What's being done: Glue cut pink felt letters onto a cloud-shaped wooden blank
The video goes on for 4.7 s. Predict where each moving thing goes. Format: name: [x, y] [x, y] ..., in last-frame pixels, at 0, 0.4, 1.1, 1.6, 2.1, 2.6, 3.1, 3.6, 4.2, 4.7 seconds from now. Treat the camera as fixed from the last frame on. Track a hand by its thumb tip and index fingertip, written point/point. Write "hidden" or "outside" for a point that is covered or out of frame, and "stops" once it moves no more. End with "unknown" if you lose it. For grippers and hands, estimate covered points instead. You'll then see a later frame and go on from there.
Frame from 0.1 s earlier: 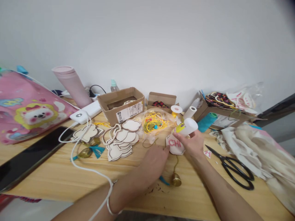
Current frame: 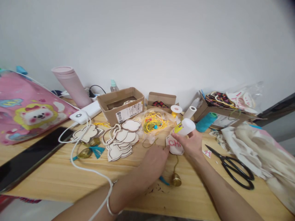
white glue bottle with yellow label: [184, 128] [183, 128] [197, 124] [203, 122] [207, 122] [207, 122] [209, 122] [210, 121] stops
left hand: [168, 155]/[172, 152] [168, 155]/[171, 153] [166, 149]/[170, 147] [169, 139]/[170, 132] [166, 135]/[167, 133] [167, 144]/[171, 140] [170, 143]/[173, 141] [167, 144]/[171, 141] [170, 140]/[170, 140] [168, 140]/[170, 138]
right hand: [172, 133]/[177, 129] [172, 133]/[177, 129] [184, 127]/[189, 123] [190, 124]/[195, 120] [193, 124]/[198, 120] [194, 123]/[198, 120] [196, 123]/[200, 120] [197, 123]/[200, 119] stops

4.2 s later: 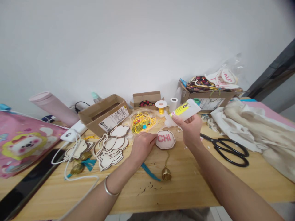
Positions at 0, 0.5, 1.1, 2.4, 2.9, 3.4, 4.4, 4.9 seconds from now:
white glue bottle with yellow label: [185, 110] [186, 110] [186, 110] [186, 110] [186, 110] [186, 110] [188, 110] [194, 108]
left hand: [157, 138]/[158, 138] [156, 137]/[158, 135] [158, 137]/[157, 139] [154, 137]/[157, 136] [157, 137]/[157, 139] [157, 137]/[156, 139] [155, 136]/[155, 135] [150, 136]/[151, 133]
right hand: [171, 115]/[178, 109] [172, 115]/[177, 110] [172, 115]/[178, 109] [172, 115]/[178, 110] [172, 115]/[178, 109] [172, 114]/[178, 109] [174, 114]/[179, 109] [193, 106]/[191, 103]

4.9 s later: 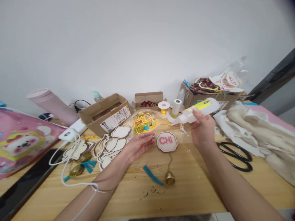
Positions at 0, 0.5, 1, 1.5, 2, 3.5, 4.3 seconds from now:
white glue bottle with yellow label: [200, 110] [207, 135] [197, 140] [185, 137] [189, 133] stops
left hand: [153, 138]/[154, 134] [151, 140]/[153, 135] [151, 140]/[152, 135] [152, 141]/[152, 137] [157, 143]/[157, 140] [158, 143]/[158, 143] [159, 139]/[161, 137]
right hand: [199, 108]/[197, 105] [208, 125]/[204, 119] [201, 143]/[194, 136] [173, 133]/[175, 130] [160, 144]/[158, 146] [183, 147]/[182, 153] [201, 152]/[198, 160]

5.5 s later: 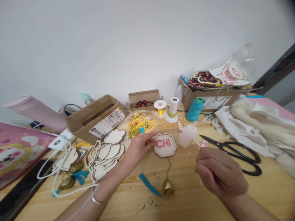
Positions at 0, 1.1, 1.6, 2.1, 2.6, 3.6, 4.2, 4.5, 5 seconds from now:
left hand: [156, 143]/[157, 135] [154, 143]/[156, 133] [155, 142]/[155, 131] [150, 139]/[152, 133] [152, 146]/[157, 144] [154, 148]/[159, 149] [154, 149]/[160, 147] stops
right hand: [199, 162]/[199, 174] [164, 153]/[159, 145] [166, 152]/[158, 143] [167, 154]/[158, 146] [167, 153]/[159, 144] [166, 153]/[160, 145] [164, 152]/[159, 145] stops

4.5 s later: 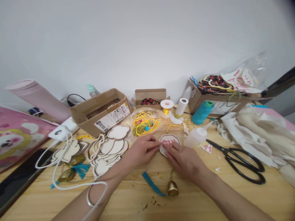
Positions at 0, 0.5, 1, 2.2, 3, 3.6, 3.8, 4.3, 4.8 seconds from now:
white glue bottle with yellow label: [195, 138] [195, 138] [195, 138] [195, 138] [195, 138] [217, 111] [212, 119] [209, 121] [204, 122]
left hand: [159, 148]/[165, 146] [158, 149]/[165, 146] [158, 148]/[164, 145] [158, 148]/[163, 147] [156, 146]/[160, 143] [145, 124]/[146, 125] [142, 120]/[145, 123] [147, 122]/[146, 126] [147, 123]/[145, 127]
right hand: [168, 153]/[163, 146] [168, 153]/[163, 145] [167, 153]/[163, 144] [167, 152]/[161, 143] [215, 149]/[214, 139] [214, 115]/[204, 111] [205, 120]/[203, 117] [201, 121]/[202, 121] [196, 123]/[197, 120]

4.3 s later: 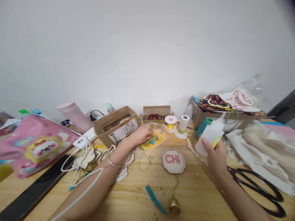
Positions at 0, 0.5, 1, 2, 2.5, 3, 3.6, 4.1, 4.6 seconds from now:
white glue bottle with yellow label: [209, 137] [205, 138] [204, 138] [196, 133] [202, 132] [189, 134] [182, 146] [187, 142] [186, 140]
left hand: [153, 136]/[152, 139] [153, 136]/[151, 140] [151, 135]/[152, 137] [152, 131]/[152, 129] [142, 124]/[143, 131] [169, 187]/[170, 186] [170, 184]/[171, 177] [164, 180]/[170, 176] [177, 186]/[178, 181]
right hand: [201, 137]/[203, 137] [196, 139]/[198, 136] [194, 140]/[199, 136] [196, 141]/[197, 130] [212, 135]/[212, 129] [192, 131]/[187, 131] [168, 152]/[174, 147] [174, 146]/[180, 142] [172, 145]/[180, 140]

